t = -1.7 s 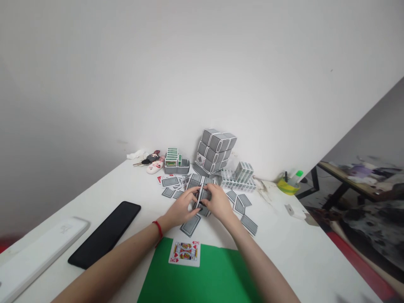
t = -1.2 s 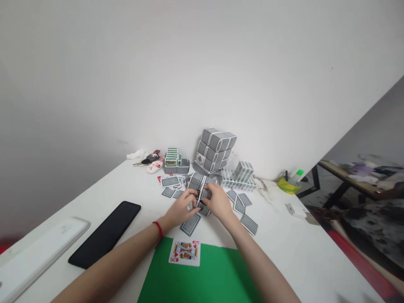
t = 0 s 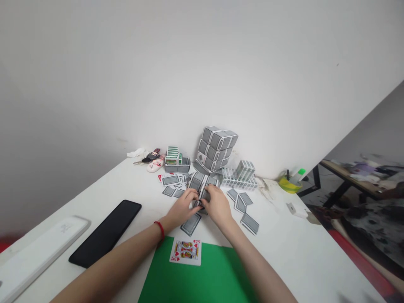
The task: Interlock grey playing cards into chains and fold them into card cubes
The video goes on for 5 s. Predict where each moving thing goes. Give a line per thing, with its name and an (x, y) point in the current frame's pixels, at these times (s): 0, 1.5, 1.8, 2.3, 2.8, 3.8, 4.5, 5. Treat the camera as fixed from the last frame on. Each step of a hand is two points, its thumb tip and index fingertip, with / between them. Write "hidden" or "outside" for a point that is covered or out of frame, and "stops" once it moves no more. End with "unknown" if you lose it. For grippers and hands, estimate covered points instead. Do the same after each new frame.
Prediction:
left hand: (198, 207)/(198, 202) (201, 206)/(204, 194) (200, 206)/(202, 195) (201, 210)/(196, 210) (199, 205)/(196, 196) (197, 205)/(200, 189) stops
right hand: (205, 200)/(203, 189) (212, 207)/(210, 193) (211, 208)/(208, 195) (211, 213)/(219, 197) (209, 213)/(207, 205) (203, 200)/(214, 182) (204, 199)/(208, 186) (205, 198)/(207, 186)

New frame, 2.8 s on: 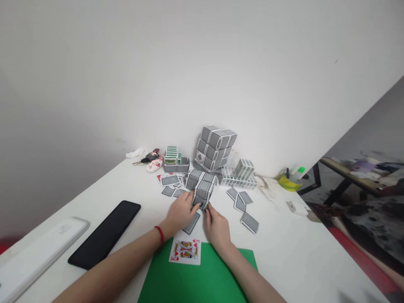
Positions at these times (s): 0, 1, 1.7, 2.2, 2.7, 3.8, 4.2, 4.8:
left hand: (198, 205)/(196, 196) (196, 205)/(199, 189) (197, 205)/(198, 187) (197, 205)/(199, 187) (198, 205)/(200, 189) (195, 204)/(195, 189) stops
right hand: (208, 212)/(207, 205) (202, 200)/(213, 182) (204, 198)/(207, 186) (204, 198)/(207, 186) (209, 199)/(207, 190) (215, 195)/(211, 186) (219, 190)/(212, 187) (219, 191)/(212, 188)

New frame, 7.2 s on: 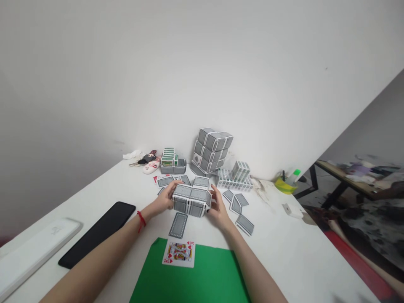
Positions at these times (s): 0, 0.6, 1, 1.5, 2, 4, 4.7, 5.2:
grey interlocked playing-card box: (192, 199) (186, 197) stops
left hand: (171, 206)/(183, 185) (188, 214)/(189, 189) (187, 212)/(188, 187) (185, 211)/(187, 190) stops
right hand: (209, 210)/(212, 187) (196, 212)/(201, 196) (198, 209)/(198, 197) (196, 210)/(195, 195) (199, 204)/(194, 194) unknown

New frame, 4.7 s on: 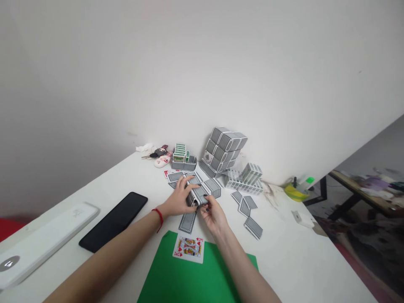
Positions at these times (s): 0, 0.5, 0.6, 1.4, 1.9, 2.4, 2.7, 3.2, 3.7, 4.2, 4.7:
right hand: (204, 196)/(209, 198) (204, 209)/(208, 208) (207, 211)/(212, 208) (205, 203)/(199, 198) (204, 202)/(200, 201) (206, 204)/(199, 199) (208, 205)/(200, 198) (210, 206)/(200, 198) (208, 206)/(200, 202) (207, 203)/(200, 203) (206, 199)/(207, 203)

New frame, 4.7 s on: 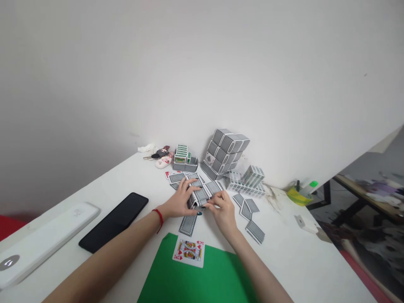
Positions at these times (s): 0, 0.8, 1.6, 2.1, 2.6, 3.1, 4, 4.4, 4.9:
right hand: (207, 201)/(208, 205) (207, 203)/(205, 205) (208, 201)/(207, 209) (206, 200)/(207, 210) (208, 201)/(204, 207) (208, 200)/(205, 208) (208, 205)/(203, 208) (208, 208)/(206, 210) (196, 203)/(192, 200)

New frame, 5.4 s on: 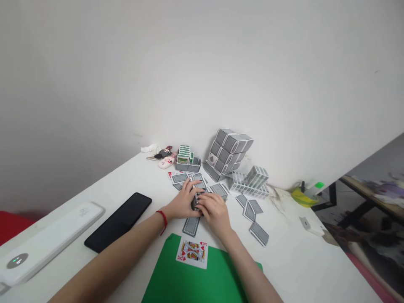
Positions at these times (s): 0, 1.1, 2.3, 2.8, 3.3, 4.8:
grey interlocked playing-card box: (198, 194) (199, 194) (202, 193) (202, 192) (204, 192) (207, 194)
left hand: (201, 213)/(204, 194) (201, 214)/(205, 192) (203, 212)/(209, 193) (203, 210)/(210, 194) (205, 206)/(210, 199) (205, 205)/(211, 193)
right hand: (200, 205)/(197, 205) (200, 205)/(198, 207) (212, 204)/(207, 203) (213, 202)/(209, 202) (217, 206)/(221, 191) (224, 202)/(232, 196)

